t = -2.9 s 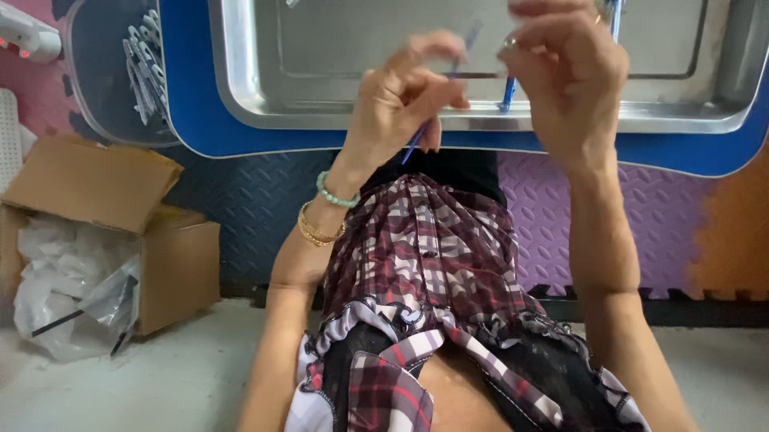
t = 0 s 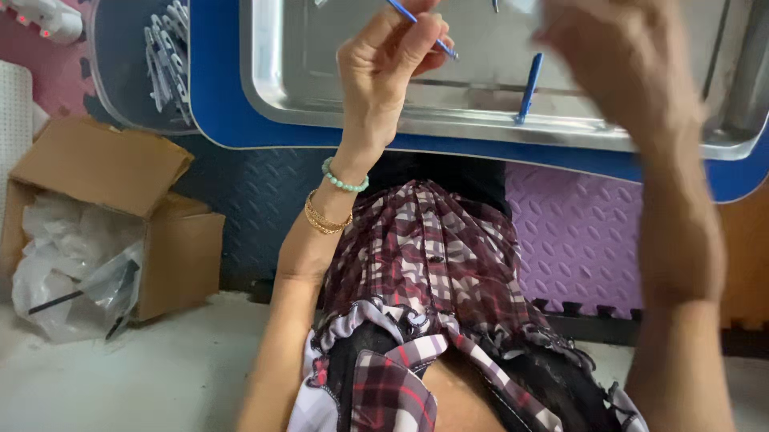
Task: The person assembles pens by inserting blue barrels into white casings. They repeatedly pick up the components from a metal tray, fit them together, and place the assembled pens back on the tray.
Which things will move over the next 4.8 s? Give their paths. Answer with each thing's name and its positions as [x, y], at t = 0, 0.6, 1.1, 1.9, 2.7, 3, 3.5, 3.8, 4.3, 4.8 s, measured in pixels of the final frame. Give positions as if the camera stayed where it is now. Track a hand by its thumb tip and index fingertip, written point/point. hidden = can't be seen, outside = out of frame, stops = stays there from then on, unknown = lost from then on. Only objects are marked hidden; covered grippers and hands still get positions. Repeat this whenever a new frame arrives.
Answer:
white and clear pen casing: hidden [492, 80] [485, 84] [463, 50] [426, 62] [454, 42] [447, 47] [446, 51] [443, 66] [455, 77]
thin blue ink refill: [418, 24] [417, 21] [421, 22] [462, 42] hidden hidden hidden hidden hidden hidden
blue pen barrel: hidden hidden hidden hidden hidden [520, 37] [517, 41] [537, 32] [526, 46] [546, 32]
left hand: [430, 33]/[438, 8] [427, 27]/[435, 17] [445, 37]/[450, 8] [467, 37]/outside [441, 11]/[462, 8] [497, 55]/[497, 8] [493, 49]/[490, 38] [485, 50]/[487, 49] [497, 70]/[484, 60] [498, 86]/[499, 54]

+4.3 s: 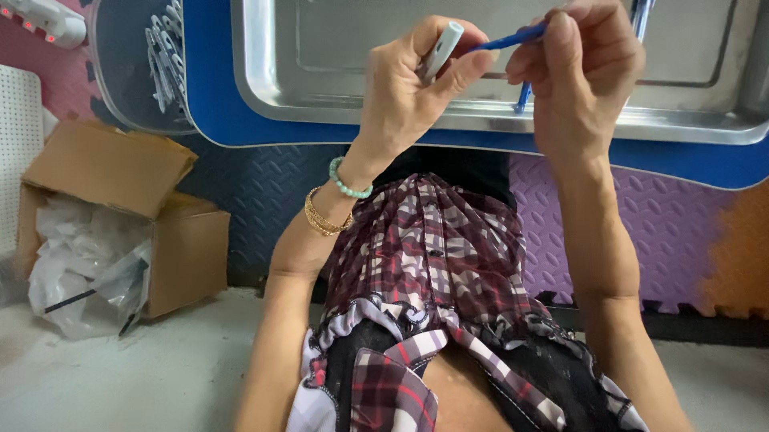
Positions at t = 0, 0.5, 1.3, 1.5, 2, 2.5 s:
white and clear pen casing: [435, 60] [448, 71] [466, 95] [463, 98] [455, 106] [456, 108]
blue pen barrel: [519, 37] [540, 22] [545, 38] [544, 40] [527, 44] [519, 49]
left hand: [489, 63]/[477, 52] [492, 79]/[493, 46] [481, 110]/[500, 55] [476, 107]/[501, 66] [468, 103]/[500, 71] [470, 103]/[502, 76]
right hand: [562, 28]/[553, 22] [594, 6]/outside [594, 5]/outside [585, 3]/outside [557, 11]/[548, 7] [522, 24]/[539, 14]

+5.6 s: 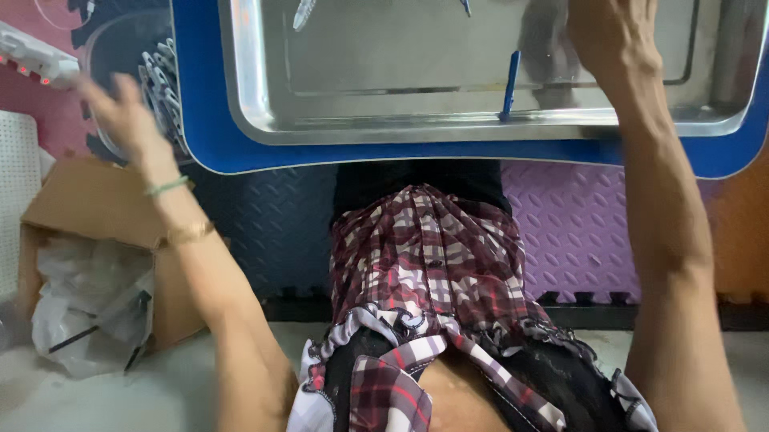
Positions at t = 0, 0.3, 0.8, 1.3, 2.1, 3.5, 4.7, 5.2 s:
white and clear pen casing: hidden [442, 67] [383, 85] [420, 97] [424, 100] [424, 100] [418, 91] [428, 69]
thin blue ink refill: hidden hidden hidden hidden [373, 44] outside [311, 16] [294, 16]
left hand: [116, 73]/[64, 74] [315, 90]/[337, 73] [353, 47]/[332, 33] [397, 70]/[388, 55] [395, 35]/[404, 7] outside [332, 21]/outside [302, 17]/[307, 1]
right hand: outside [451, 79]/[455, 65] unknown

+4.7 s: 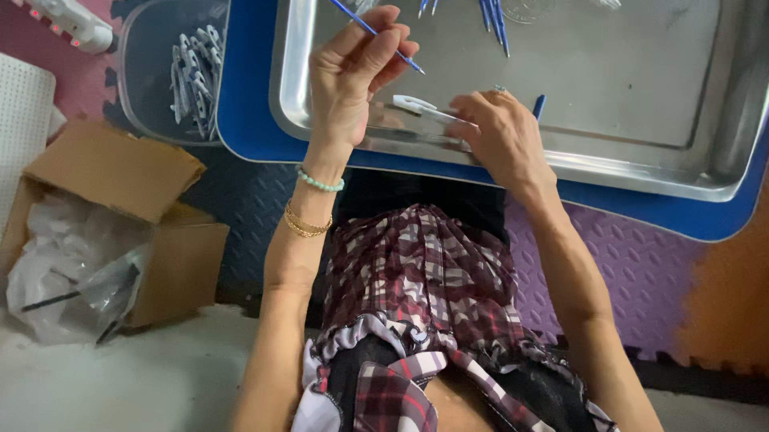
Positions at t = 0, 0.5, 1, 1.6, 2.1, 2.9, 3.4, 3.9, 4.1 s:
white and clear pen casing: [447, 116] [462, 98] [459, 100] [417, 78] [396, 84] [416, 58] [440, 61] [465, 73] [467, 84]
thin blue ink refill: [375, 32] [363, 29] [377, 28] [415, 74] [397, 92] hidden hidden hidden hidden
blue pen barrel: hidden hidden hidden hidden hidden [509, 11] [512, 58] [523, 29] [527, 41]
left hand: [394, 40]/[395, 15] [371, 31]/[376, 18] [393, 36]/[397, 8] [418, 62]/[402, 10] [391, 51]/[380, 1] [427, 63]/[432, 24] [477, 70]/[474, 59] [480, 91]/[492, 35] [483, 92]/[497, 52]
right hand: [448, 125]/[456, 105] [471, 110]/[469, 101] [467, 109]/[463, 100] [437, 91]/[437, 80] unknown

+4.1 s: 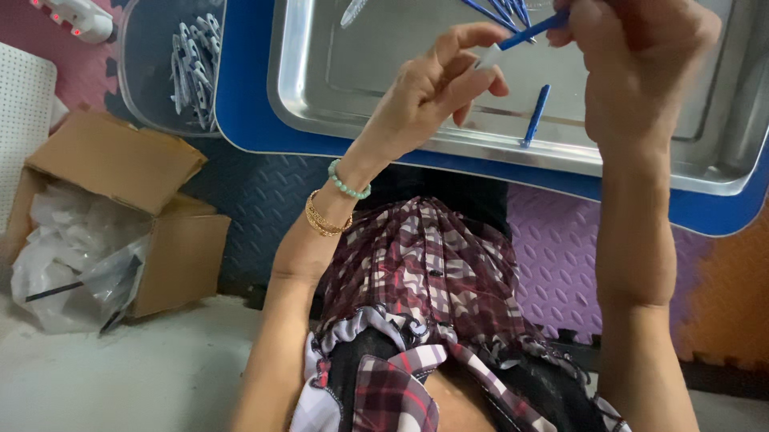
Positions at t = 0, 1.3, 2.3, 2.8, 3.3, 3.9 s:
white and clear pen casing: [471, 74] [465, 112] [324, 66] [149, 64] hidden hidden
blue pen barrel: [533, 30] [526, 53] hidden hidden hidden hidden
left hand: [487, 83]/[503, 41] [479, 101]/[510, 65] [315, 39]/outside [150, 61]/[160, 56] [157, 7]/outside [461, 40]/[475, 8]
right hand: outside/[567, 1] [523, 18]/[540, 24] unknown

